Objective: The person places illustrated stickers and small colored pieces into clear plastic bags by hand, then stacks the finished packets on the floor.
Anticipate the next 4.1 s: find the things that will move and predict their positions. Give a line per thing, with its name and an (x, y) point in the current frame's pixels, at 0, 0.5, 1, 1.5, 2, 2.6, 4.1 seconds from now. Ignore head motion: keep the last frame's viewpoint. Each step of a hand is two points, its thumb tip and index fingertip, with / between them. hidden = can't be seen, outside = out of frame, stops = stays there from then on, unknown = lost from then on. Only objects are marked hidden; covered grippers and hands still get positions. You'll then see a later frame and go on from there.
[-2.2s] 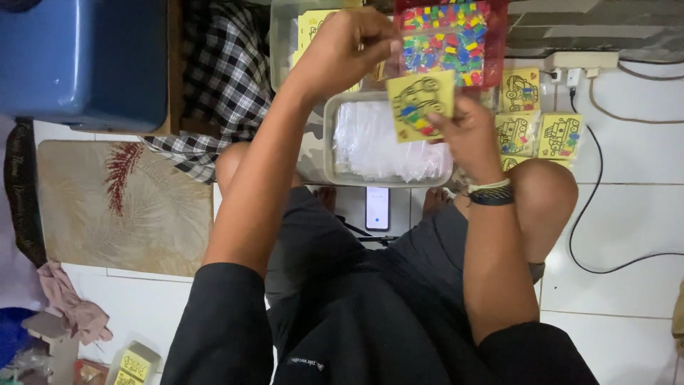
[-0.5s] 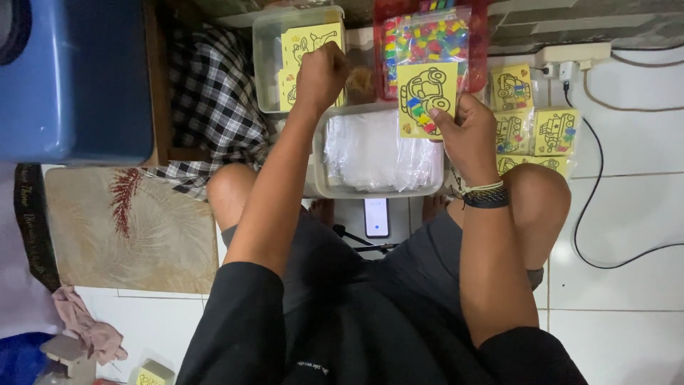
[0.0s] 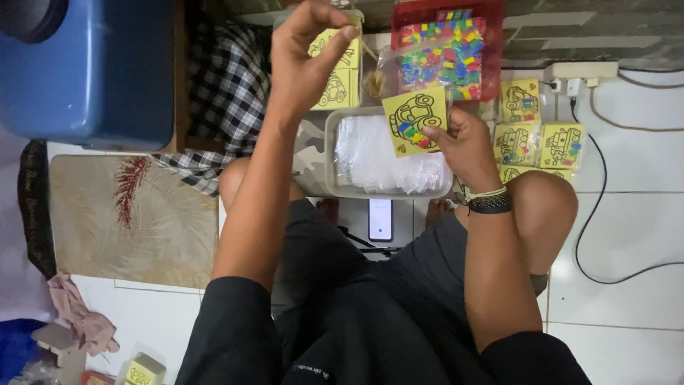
clear bag packed with yellow car sticker and colored pieces: (416, 118) (408, 127) (408, 126) (410, 125) (404, 123) (398, 140) (367, 162)
thin wooden stick: (368, 48) (395, 68) (403, 89) hidden hidden hidden hidden
left hand: (351, 33)/(345, 27) (384, 57)/(382, 52) (396, 82)/(396, 77) (406, 86)/(402, 85) (396, 103)/(388, 99) (399, 118)/(407, 68) (357, 154)/(357, 137)
right hand: (427, 133)/(427, 123) (421, 140)/(422, 134) (420, 139)/(419, 131) (419, 138)/(419, 129) (412, 139)/(412, 126) (416, 129)/(419, 130) (393, 147)/(402, 118)

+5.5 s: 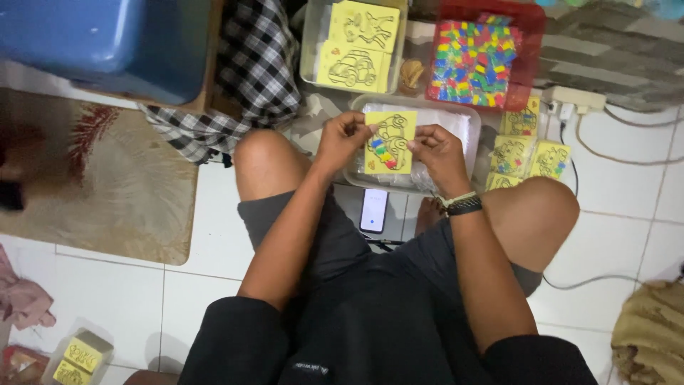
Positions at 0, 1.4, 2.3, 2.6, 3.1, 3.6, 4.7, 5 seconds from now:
clear bag packed with yellow car sticker and colored pieces: (389, 142) (530, 125) (589, 187) (539, 157) (516, 150) stops
left hand: (374, 130)/(370, 125) (378, 174)/(390, 148) (400, 170)/(411, 144) (400, 164)/(411, 141) (399, 164)/(410, 141) (397, 165)/(411, 143) (396, 165)/(399, 156) (399, 171)/(401, 168)
right hand: (409, 142)/(414, 131) (558, 138)/(568, 130) (600, 201)/(607, 199) (548, 165)/(553, 164) (493, 148)/(495, 147) (531, 164)/(537, 157) (421, 156)/(431, 153) (418, 164)/(447, 141)

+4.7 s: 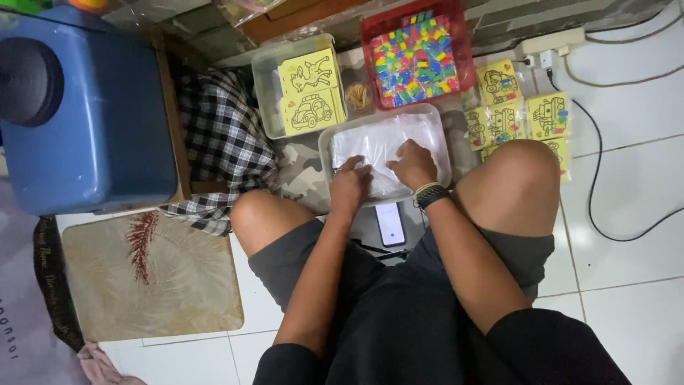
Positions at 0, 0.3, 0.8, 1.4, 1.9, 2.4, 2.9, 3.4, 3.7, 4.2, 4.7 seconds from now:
clear plastic zip bag: hidden (380, 162) (377, 165) (360, 157) (371, 156) (379, 172) (371, 183) (375, 199) (361, 203) (358, 208) (356, 196)
left hand: (370, 178)/(371, 169) (372, 184)/(373, 181) (361, 163)/(361, 160) (323, 157)/(323, 153) (338, 170)/(333, 148) (363, 168)/(362, 160) (359, 169)/(356, 157) (365, 182)/(366, 172) (356, 192)/(352, 171) (354, 190)/(349, 172) (345, 178)/(341, 167)
right hand: (390, 162)/(401, 156) (388, 172)/(407, 142) (388, 145)/(393, 139) (372, 166)/(382, 136) (410, 124)/(410, 125) (377, 147)/(389, 116) (373, 161)/(379, 126) (330, 123)/(324, 111) (315, 119)/(303, 92) (310, 99)/(301, 101) (301, 105)/(292, 83)

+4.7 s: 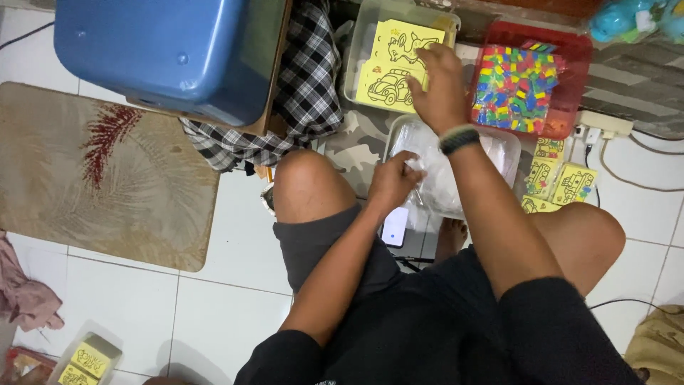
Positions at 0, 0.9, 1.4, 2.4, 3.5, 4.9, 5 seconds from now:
yellow car sticker: (389, 87) (391, 89) (384, 88) (415, 129) (426, 116) (455, 154) (450, 157)
clear plastic zip bag: (422, 198) (461, 167) (473, 166) (449, 184) (449, 182) (462, 191) (459, 193)
left hand: (420, 176)/(417, 162) (400, 93)/(415, 60) (393, 74)/(396, 64) (432, 129)/(427, 124) (444, 123)/(432, 123) (444, 183)/(442, 164) (442, 180)/(441, 165)
right hand: (411, 81)/(417, 53) (476, 165)/(475, 163) (487, 165)/(490, 164) (471, 177)/(479, 167) (471, 176)/(477, 167) (496, 161)/(513, 139) (488, 164)/(504, 140)

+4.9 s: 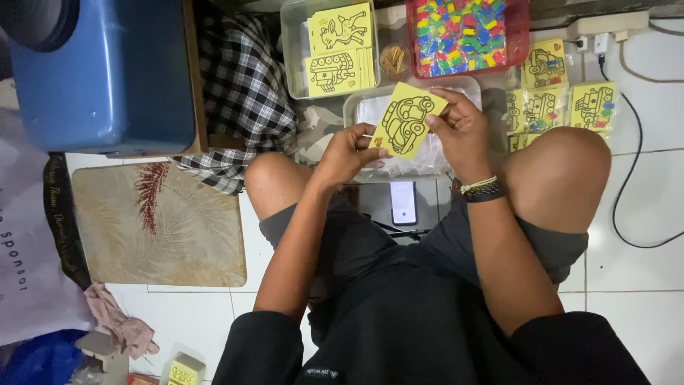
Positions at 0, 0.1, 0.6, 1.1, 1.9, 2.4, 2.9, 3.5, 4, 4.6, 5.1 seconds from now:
yellow car sticker: (407, 121) (403, 126) (383, 111) (387, 139) (386, 154) (383, 123) (445, 91) (465, 89) (458, 90) (442, 96) (403, 123)
clear plastic zip bag: (404, 156) (402, 159) (388, 160) (391, 155) (385, 147) (382, 112) (453, 74) (475, 71) (467, 72) (446, 77) (398, 105)
small sachet of colored pieces: hidden hidden hidden hidden hidden hidden hidden hidden (426, 2) (402, 1) (376, 49)
left hand: (383, 154)/(381, 136) (382, 152)/(381, 137) (385, 135)/(353, 85) (372, 131)/(369, 116) (378, 126)/(372, 102) (364, 90)/(351, 83) (412, 10)/outside (416, 22)/(424, 20) (424, 3)/(427, 3) (389, 17)/(392, 2) (360, 43)/(364, 36)
right hand: (426, 117)/(434, 90) (418, 123)/(423, 94) (397, 137)/(401, 133) (394, 140)/(400, 142) (389, 138)/(392, 130) (389, 136)/(392, 130) (443, 108)/(440, 109) (463, 101)/(463, 99) (458, 103)/(458, 100) (443, 113)/(443, 112) (414, 137)/(414, 134)

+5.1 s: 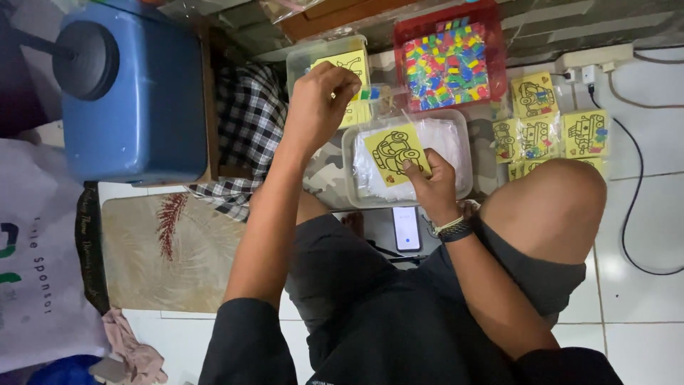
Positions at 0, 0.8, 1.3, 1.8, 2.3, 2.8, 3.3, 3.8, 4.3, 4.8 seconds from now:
yellow car sticker: (398, 155) (391, 162) (384, 160) (452, 130) (446, 135) (440, 137) (436, 140) (428, 140) (411, 146) (408, 147)
clear plastic zip bag: (392, 139) (388, 154) (382, 151) (462, 116) (452, 120) (444, 122) (440, 125) (429, 126) (408, 130) (406, 132)
small sachet of colored pieces: (367, 94) (383, 153) (384, 165) (439, 144) (434, 147) (431, 149) (426, 152) (422, 153) (406, 157) (404, 158)
thin wooden stick: hidden hidden hidden hidden hidden hidden hidden (378, 85) (407, 89) (407, 95)
left hand: (353, 89)/(356, 84) (377, 137)/(382, 128) (377, 127)/(381, 120) (367, 100)/(369, 90) (376, 93)/(369, 68) (374, 83)/(371, 81) (372, 95)/(370, 94) (379, 70)/(372, 72) (407, 77)/(399, 75) (406, 88)/(398, 87)
right hand: (408, 167)/(408, 165) (402, 170)/(402, 171) (390, 175)/(392, 167) (448, 144)/(450, 143) (442, 147)/(443, 142) (438, 150)/(440, 147) (434, 152)/(437, 147) (429, 151)/(432, 149) (413, 159)/(421, 161) (411, 161)/(415, 158)

